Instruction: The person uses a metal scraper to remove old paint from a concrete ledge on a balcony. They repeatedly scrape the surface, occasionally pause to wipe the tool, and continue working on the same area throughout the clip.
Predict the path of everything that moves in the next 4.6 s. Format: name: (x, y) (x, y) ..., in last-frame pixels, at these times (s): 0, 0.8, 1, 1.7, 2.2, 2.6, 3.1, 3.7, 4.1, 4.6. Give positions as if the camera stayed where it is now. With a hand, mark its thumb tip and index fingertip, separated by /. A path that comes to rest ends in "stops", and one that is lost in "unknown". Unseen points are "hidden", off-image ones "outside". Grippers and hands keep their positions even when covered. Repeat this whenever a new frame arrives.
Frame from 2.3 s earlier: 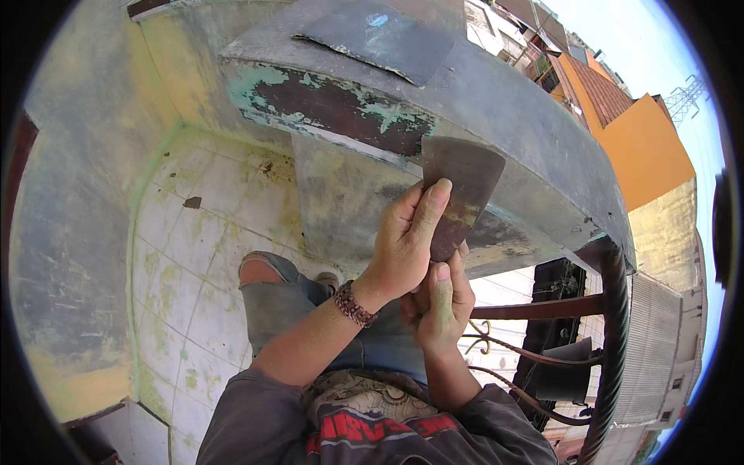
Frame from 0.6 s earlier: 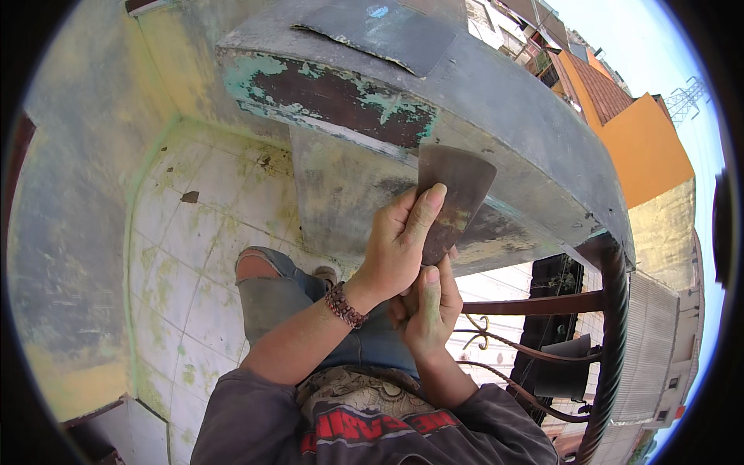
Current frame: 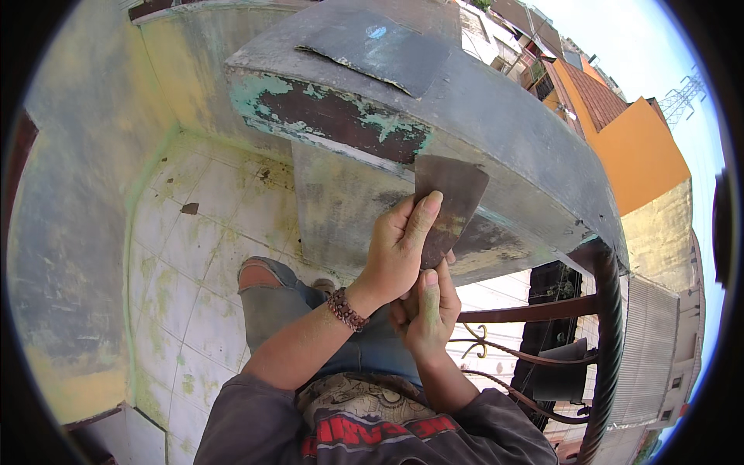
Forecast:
metal paint scraper: (443, 227) (447, 224) (459, 204) (451, 210) (458, 201) (447, 222) (445, 212) (438, 217) (417, 210) (410, 210)
left hand: (436, 190)/(447, 209) (440, 185)/(453, 208) (449, 171)/(458, 192) (440, 176)/(454, 197) (448, 161)/(465, 189) (443, 186)/(456, 214) (437, 188)/(447, 204) (437, 184)/(444, 211) (421, 180)/(418, 194) (416, 182)/(406, 199)
right hand: (432, 268)/(418, 238) (436, 265)/(426, 231) (444, 255)/(432, 221) (438, 261)/(433, 223) (443, 259)/(425, 228) (434, 266)/(431, 230) (429, 261)/(429, 222) (417, 265)/(418, 228) (394, 245)/(398, 211) (386, 240)/(376, 212)

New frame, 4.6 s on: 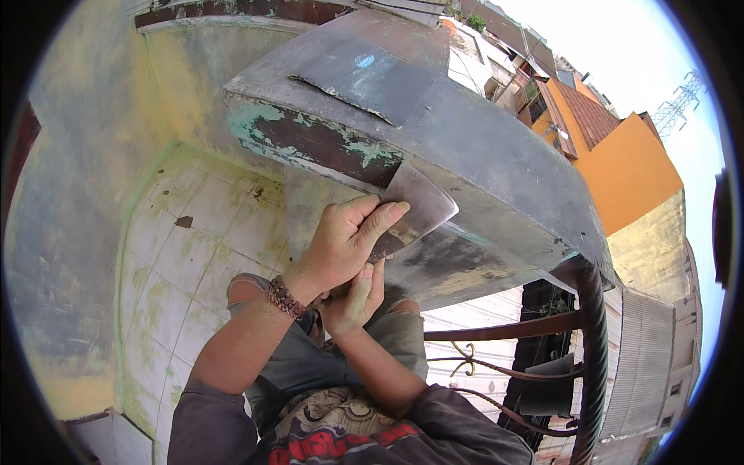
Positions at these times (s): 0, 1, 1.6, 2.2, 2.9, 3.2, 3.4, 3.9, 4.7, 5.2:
metal paint scraper: (392, 236) (435, 266) (435, 266) (423, 260) (404, 246) (401, 265) (400, 257) (392, 257) (387, 260) (404, 263)
left hand: (396, 210)/(388, 226) (416, 231)/(435, 243) (418, 242)/(431, 256) (407, 227)/(426, 248) (392, 220)/(408, 237) (389, 237)/(403, 247) (393, 228)/(411, 250) (387, 233)/(388, 263) (379, 240)/(375, 271) (386, 241)/(410, 292)
right hand: (370, 264)/(361, 237) (439, 302)/(427, 274) (434, 308)/(428, 276) (425, 304)/(421, 272) (401, 295)/(399, 260) (396, 303)/(388, 272) (390, 295)/(374, 270) (377, 300)/(359, 290) (375, 288)/(355, 308) (396, 295)/(392, 294)

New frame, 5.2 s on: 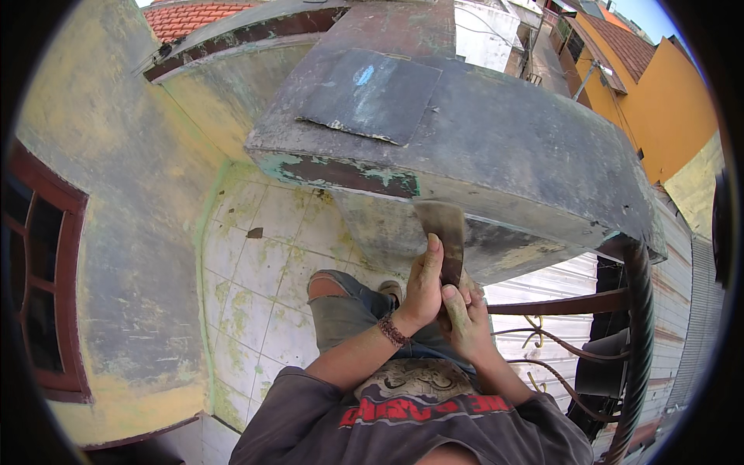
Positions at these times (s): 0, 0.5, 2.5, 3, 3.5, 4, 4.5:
metal paint scraper: (449, 256) (445, 258) (440, 257) (421, 250) (426, 237) (449, 245) (458, 253)
left hand: (426, 240)/(457, 283) (417, 241)/(451, 295) (411, 237)/(451, 257) (396, 226)/(429, 242) (398, 218)/(441, 239) (423, 221)/(457, 240) (437, 228)/(463, 248)
right hand: (444, 287)/(443, 283) (445, 295)/(438, 281) (458, 310)/(457, 276) (448, 301)/(447, 267) (453, 289)/(449, 256) (466, 292)/(461, 259) (466, 297)/(459, 264)

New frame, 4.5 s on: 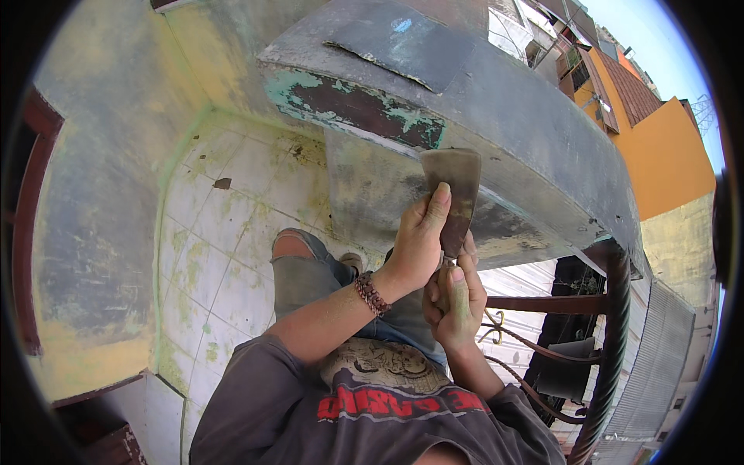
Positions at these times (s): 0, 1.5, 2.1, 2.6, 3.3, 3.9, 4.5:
metal paint scraper: (455, 222) (444, 223) (441, 225) (454, 211) (443, 217) (444, 213) (448, 205)
left hand: (440, 190)/(461, 218) (437, 197)/(441, 217) (440, 193)/(443, 215) (453, 181)/(458, 203) (438, 184)/(445, 206) (441, 185)/(448, 205) (445, 177)/(447, 204)
right hand: (457, 270)/(450, 236) (438, 266)/(429, 241) (432, 264)/(426, 230) (441, 260)/(445, 222) (432, 263)/(434, 227) (433, 260)/(413, 235) (434, 255)/(429, 218)

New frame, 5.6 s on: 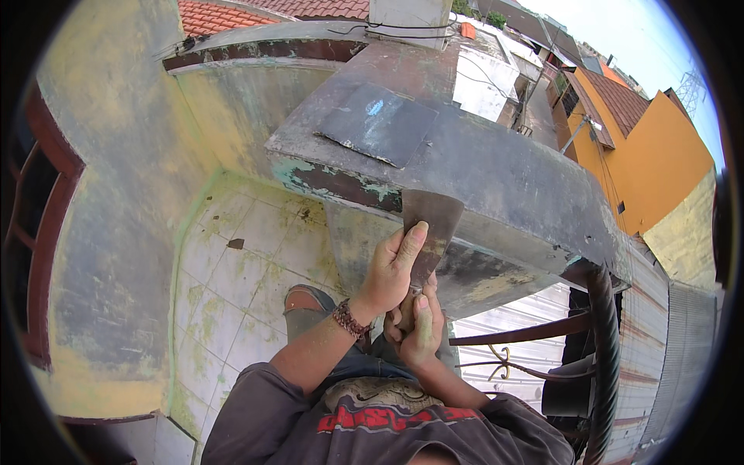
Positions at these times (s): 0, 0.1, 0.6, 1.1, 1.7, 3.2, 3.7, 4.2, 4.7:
metal paint scraper: (427, 253) (425, 266) (428, 255) (427, 260) (423, 270) (436, 251) (430, 267) stops
left hand: (418, 234)/(430, 247) (419, 239)/(430, 252) (418, 234)/(429, 249) (417, 240)/(427, 264) (411, 247)/(424, 267) (421, 230)/(434, 256) (417, 241)/(428, 266) stops
right hand: (423, 298)/(411, 271) (424, 303)/(404, 285) (420, 296)/(412, 267) (423, 305)/(409, 284) (420, 308)/(415, 283) (431, 296)/(420, 271) (423, 308)/(427, 278) (417, 308)/(416, 278) (421, 304)/(416, 275)

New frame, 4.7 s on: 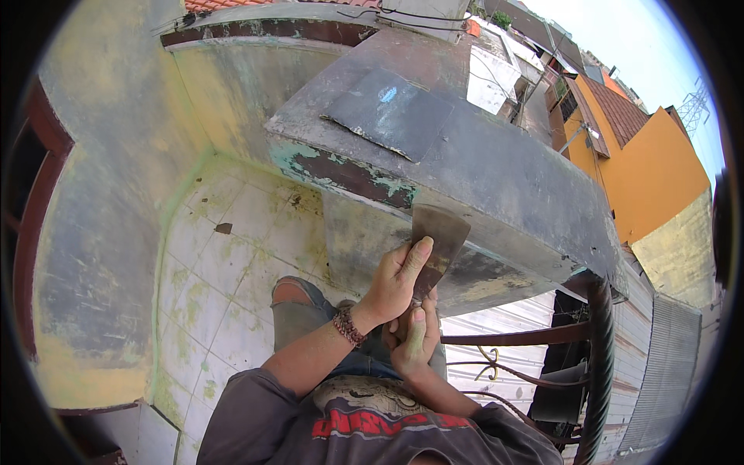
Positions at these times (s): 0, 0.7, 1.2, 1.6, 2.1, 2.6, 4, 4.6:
metal paint scraper: (431, 266) (434, 249) (422, 255) (423, 265) (438, 305) (442, 337) (495, 283) (494, 290)
left hand: (426, 235)/(432, 258) (425, 226)/(430, 253) (417, 231)/(426, 256) (416, 243)/(421, 262) (404, 171)/(382, 163) (415, 198)/(415, 111) (389, 107)/(363, 69) (406, 122)/(390, 86)
right hand: (424, 305)/(418, 273) (420, 300)/(419, 265) (410, 304)/(409, 271) (415, 306)/(413, 277) (430, 344)/(437, 320) (432, 371)/(441, 351) (512, 322)/(506, 297) (507, 328)/(504, 301)

